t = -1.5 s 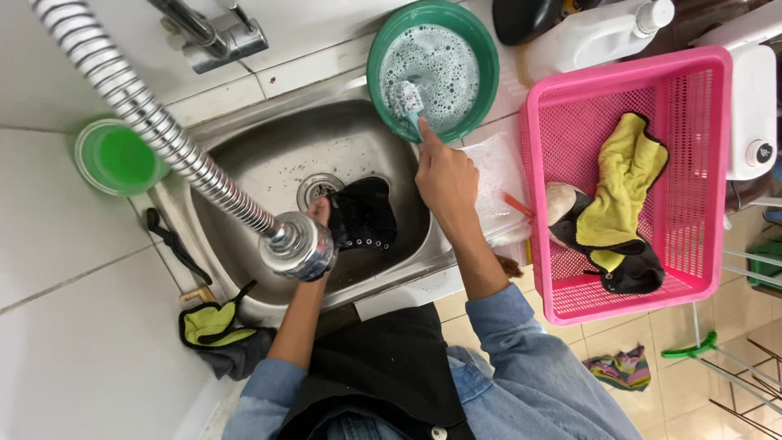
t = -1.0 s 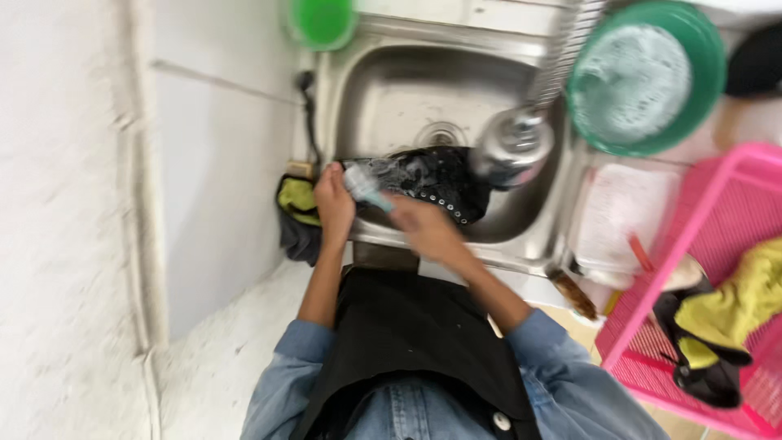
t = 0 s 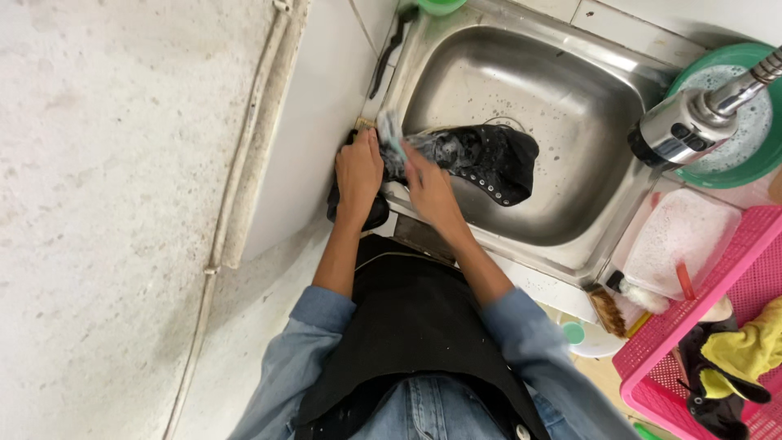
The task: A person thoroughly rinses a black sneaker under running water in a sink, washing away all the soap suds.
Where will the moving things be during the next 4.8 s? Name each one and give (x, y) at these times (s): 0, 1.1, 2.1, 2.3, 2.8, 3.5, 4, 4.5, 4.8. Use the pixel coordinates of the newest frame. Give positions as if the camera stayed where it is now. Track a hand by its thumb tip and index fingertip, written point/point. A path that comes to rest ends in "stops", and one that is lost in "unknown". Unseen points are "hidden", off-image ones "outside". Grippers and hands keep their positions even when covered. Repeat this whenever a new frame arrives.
light blue scrub brush: (398, 148) (400, 155) (434, 166) (414, 169) (402, 180) (394, 182) (430, 180) (438, 172) (419, 188)
left hand: (369, 130)/(374, 143) (368, 143)/(371, 135) (363, 145)/(367, 165) (368, 145)/(371, 164) (375, 161)/(373, 181) (375, 168)/(363, 191) (373, 164)/(361, 185) stops
right hand: (408, 162)/(397, 137) (411, 170)/(402, 148) (442, 183)/(434, 162) (422, 189)/(415, 167) (416, 191)/(404, 174) (404, 198)/(394, 179) (431, 194)/(424, 181) (446, 190)/(441, 184) (429, 206)/(421, 187)

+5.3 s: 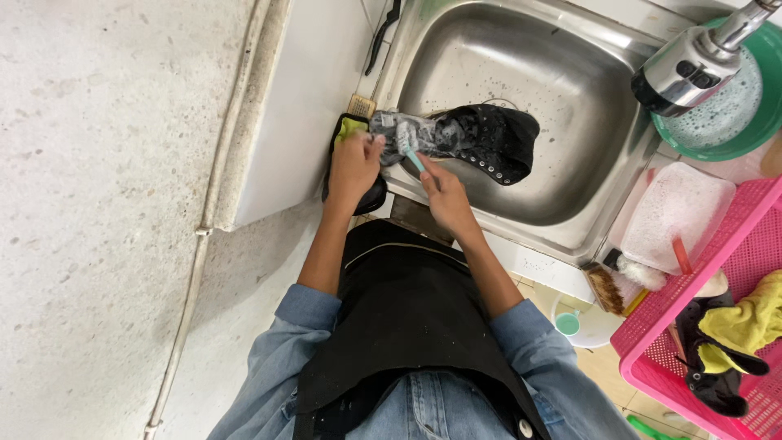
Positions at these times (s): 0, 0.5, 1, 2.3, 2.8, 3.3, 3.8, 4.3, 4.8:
black high-top sneaker: (470, 139) (468, 138) (465, 143) (472, 143) (474, 148) (480, 147) (487, 164) (488, 156) (508, 164)
light blue scrub brush: (414, 158) (410, 160) (385, 158) (400, 145) (409, 163) (449, 156) (573, 173) (635, 170) (635, 170)
left hand: (381, 137)/(373, 153) (367, 134)/(375, 127) (360, 128)/(363, 154) (376, 123)/(375, 147) (368, 134)/(370, 154) (395, 130)/(393, 148) (512, 113)/(503, 112) (515, 162)/(505, 168) (547, 93)/(519, 132)
right hand: (425, 168)/(416, 152) (423, 190)/(411, 161) (396, 183)/(385, 155) (412, 162)/(399, 143) (420, 191)/(411, 166) (447, 172)/(442, 158) (543, 193)/(552, 179) outside (530, 95)/(511, 111)

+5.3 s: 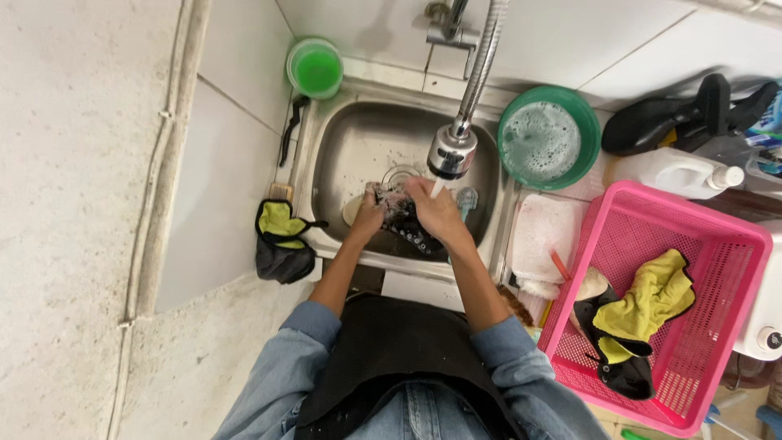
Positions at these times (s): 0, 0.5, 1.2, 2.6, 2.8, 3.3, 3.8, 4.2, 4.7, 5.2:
black high-top sneaker: (401, 220) (399, 222) (405, 224) (392, 218) (391, 211) (396, 212) (412, 202) (415, 213) (393, 212) (409, 214)
left hand: (386, 206)/(369, 187) (394, 211)/(402, 187) (396, 175)/(399, 195) (377, 219)/(356, 185) (373, 204)/(362, 184) (395, 180)/(379, 171) (427, 200)/(416, 169) (418, 233)/(401, 182) (397, 215)/(403, 218) (419, 232)/(421, 201)
right hand: (410, 177)/(401, 182) (414, 176)/(404, 181) (414, 175)/(399, 184) (410, 185)/(396, 191) (413, 176)/(400, 182) (428, 174)/(416, 181) (429, 174)/(411, 178) (438, 194)/(417, 193) (404, 185)/(385, 186) (410, 198)/(407, 182)

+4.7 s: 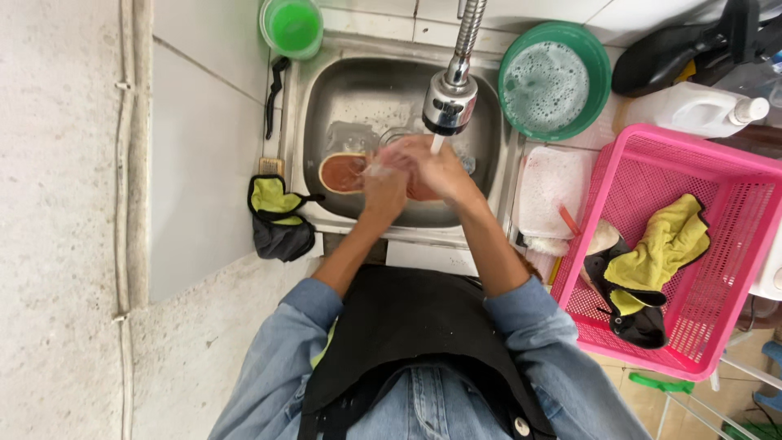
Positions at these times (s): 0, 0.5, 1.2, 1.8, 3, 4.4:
black high-top sneaker: (391, 177) (408, 178) (391, 157) (387, 170) (387, 169) (396, 177)
left hand: (395, 180)/(402, 183) (420, 197)/(420, 164) (390, 175)/(377, 138) (361, 148)/(385, 144) (400, 194)/(365, 134) (416, 218)/(381, 134)
right hand: (400, 146)/(380, 149) (407, 160)/(403, 143) (422, 131)/(400, 139) (416, 156)/(392, 152) (394, 164)/(389, 165) (400, 148)/(398, 174)

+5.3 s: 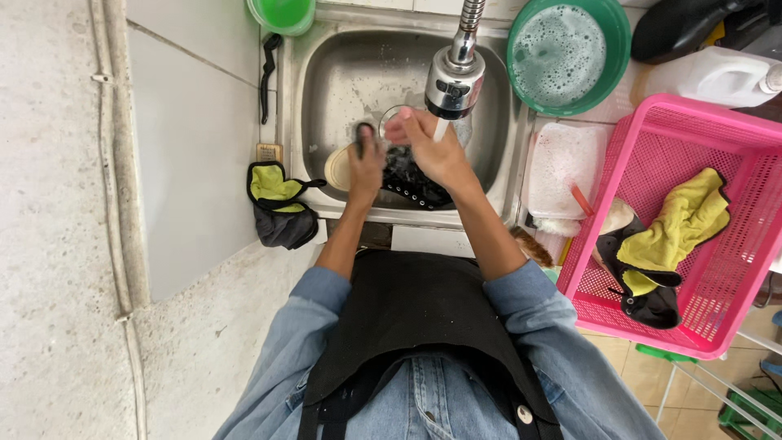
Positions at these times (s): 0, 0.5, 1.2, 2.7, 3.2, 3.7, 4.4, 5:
black high-top sneaker: (393, 178) (384, 170) (387, 165) (391, 170) (381, 170) (374, 171) (394, 159) (412, 147)
left hand: (386, 144)/(376, 142) (385, 148)/(371, 178) (411, 167)/(414, 143) (394, 148)/(396, 133) (374, 150)/(356, 141) (360, 163)/(351, 133) (409, 117)/(397, 134) (389, 175)/(386, 136)
right hand: (402, 108)/(385, 126) (410, 183)/(410, 151) (389, 150)/(391, 165) (402, 147)/(383, 143) (403, 137)/(390, 145) (409, 153)/(383, 155) (371, 168)/(390, 138) (450, 153)/(486, 118)

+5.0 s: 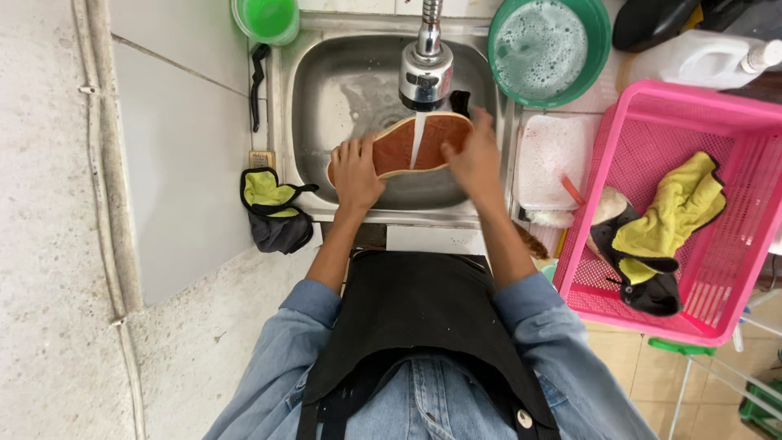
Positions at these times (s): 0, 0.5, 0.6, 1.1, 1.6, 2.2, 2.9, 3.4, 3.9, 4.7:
black high-top sneaker: (401, 147) (403, 140) (392, 141) (384, 186) (357, 188) (351, 186) (330, 178) (341, 170) (350, 148) (447, 184)
dark brush with white bristles: (545, 216) (545, 216) (545, 216) (535, 216) (534, 222) (406, 158) (415, 135) (449, 78) outside (529, 172)
left hand: (381, 177)/(375, 137) (396, 163)/(380, 133) (402, 181)/(369, 131) (391, 189)/(368, 149) (351, 178)/(340, 162) (352, 188)/(328, 159) (320, 190)/(281, 163) (290, 148)/(310, 141) (364, 181)/(305, 128) (455, 177)/(422, 200)
right hand: (438, 150)/(472, 114) (413, 155)/(408, 141) (463, 161)/(463, 159) (548, 231)/(541, 218) (540, 231)/(545, 220) (399, 137)/(396, 145) (428, 109)/(423, 87) (434, 85)/(445, 58) outside (520, 188)/(529, 155)

